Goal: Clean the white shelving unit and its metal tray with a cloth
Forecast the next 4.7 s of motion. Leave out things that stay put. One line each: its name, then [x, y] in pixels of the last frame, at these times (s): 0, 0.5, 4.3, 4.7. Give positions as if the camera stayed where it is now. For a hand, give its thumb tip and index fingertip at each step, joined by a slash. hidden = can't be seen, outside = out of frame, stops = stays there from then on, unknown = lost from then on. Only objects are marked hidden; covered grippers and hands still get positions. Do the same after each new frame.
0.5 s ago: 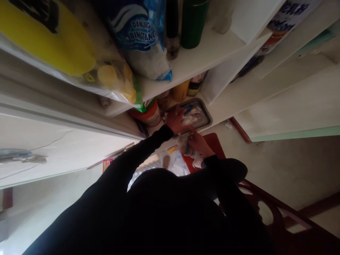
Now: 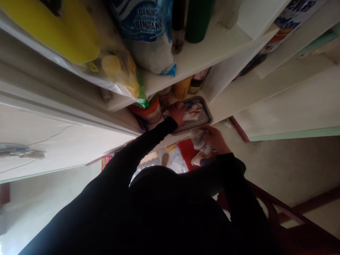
grey-white cloth: [201, 140] [205, 124] [191, 118] [196, 155]
bunch of small tubes and packets: [192, 110] [192, 110] [189, 103] [189, 103]
left hand: [182, 123]/[185, 106] [191, 121]/[185, 106] [185, 108]/[186, 101] unknown
right hand: [203, 134]/[198, 129] [208, 127]/[208, 119] [191, 125]/[187, 121] [195, 142]/[189, 142]

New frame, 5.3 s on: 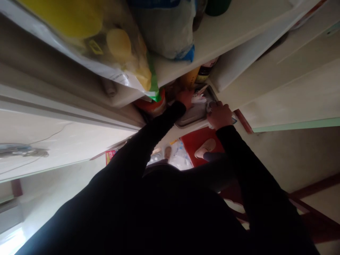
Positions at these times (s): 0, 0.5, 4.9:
grey-white cloth: [212, 111] [185, 132] [191, 124]
bunch of small tubes and packets: [199, 94] [199, 96] [176, 120]
left hand: [191, 104]/[192, 93] [191, 101]/[193, 94] [180, 117]/[182, 118]
right hand: [210, 112]/[209, 107] [181, 131]/[177, 131] [189, 115]/[189, 112]

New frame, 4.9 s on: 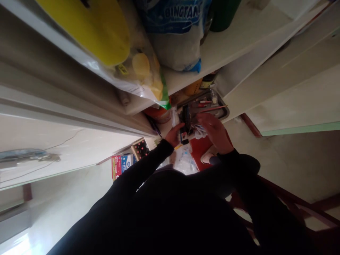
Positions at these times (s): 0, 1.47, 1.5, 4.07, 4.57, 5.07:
grey-white cloth: [198, 129] [199, 124] [200, 123] [211, 125] stops
metal tray: [206, 110] [206, 114] [207, 113] [216, 109] [216, 109] [208, 111]
bunch of small tubes and packets: [182, 125] [177, 128] [178, 128] [211, 103] hidden hidden
left hand: [186, 122]/[188, 123] [180, 128]/[179, 129] [181, 128]/[180, 129] [212, 107]/[209, 95] [200, 104]/[202, 94] [194, 115]/[197, 110]
right hand: [195, 120]/[195, 117] [203, 127]/[202, 124] [206, 124]/[205, 121] unknown

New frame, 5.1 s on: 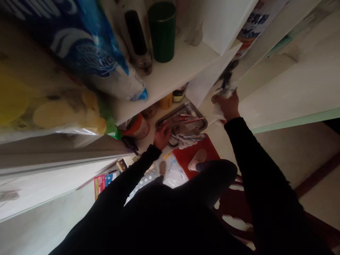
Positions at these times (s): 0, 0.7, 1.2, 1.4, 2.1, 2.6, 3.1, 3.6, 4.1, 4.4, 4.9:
metal tray: [182, 124] [182, 123] [182, 123] [182, 124] [181, 124] [180, 125] [179, 126] [176, 129] stops
small clear plastic box: hidden hidden hidden hidden hidden [191, 109] [192, 109] [179, 118] [164, 133] [161, 135] [159, 138]
small cream-tipped eraser: hidden hidden hidden hidden hidden [162, 134] [155, 134] [158, 134] [157, 136] [156, 137] [154, 140]
left hand: [170, 129]/[173, 124] [168, 130]/[172, 125] [168, 129]/[172, 124] [167, 129]/[170, 125] [167, 126]/[168, 120] [161, 131]/[164, 128] [156, 136]/[154, 131] [164, 139]/[157, 129] [164, 141]/[156, 131] [162, 142]/[155, 132] [155, 144]/[154, 137]

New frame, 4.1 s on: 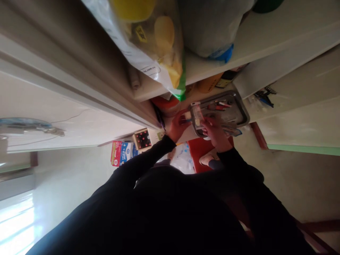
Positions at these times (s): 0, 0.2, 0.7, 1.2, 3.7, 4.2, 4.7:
small clear plastic box: [197, 115] [193, 117] [190, 120] [187, 121] hidden hidden [178, 124]
small cream-tipped eraser: [187, 116] [185, 117] [179, 121] hidden hidden hidden hidden
red and white pens: [223, 105] [223, 105] [223, 105] [223, 105] [187, 115] [181, 123] [183, 121]
left hand: [194, 123]/[188, 111] [190, 124]/[186, 113] [179, 125]/[181, 118] [184, 124]/[183, 116] unknown
right hand: [197, 119]/[202, 123] [192, 122]/[197, 126] [187, 126]/[192, 129] [187, 128]/[188, 131] [190, 117]/[190, 117] [184, 120]/[183, 121] [210, 113]/[207, 108]

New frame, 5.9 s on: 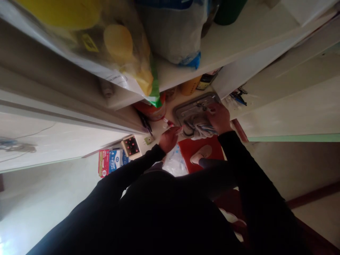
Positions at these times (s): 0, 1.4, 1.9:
red and white pens: [173, 127] [169, 135] hidden
small metal clip: [208, 109] [179, 127] [179, 132]
left hand: [175, 136]/[180, 129] [178, 124]/[175, 128] unknown
right hand: [204, 113]/[205, 109] [178, 130]/[176, 126] [177, 133]/[176, 129]

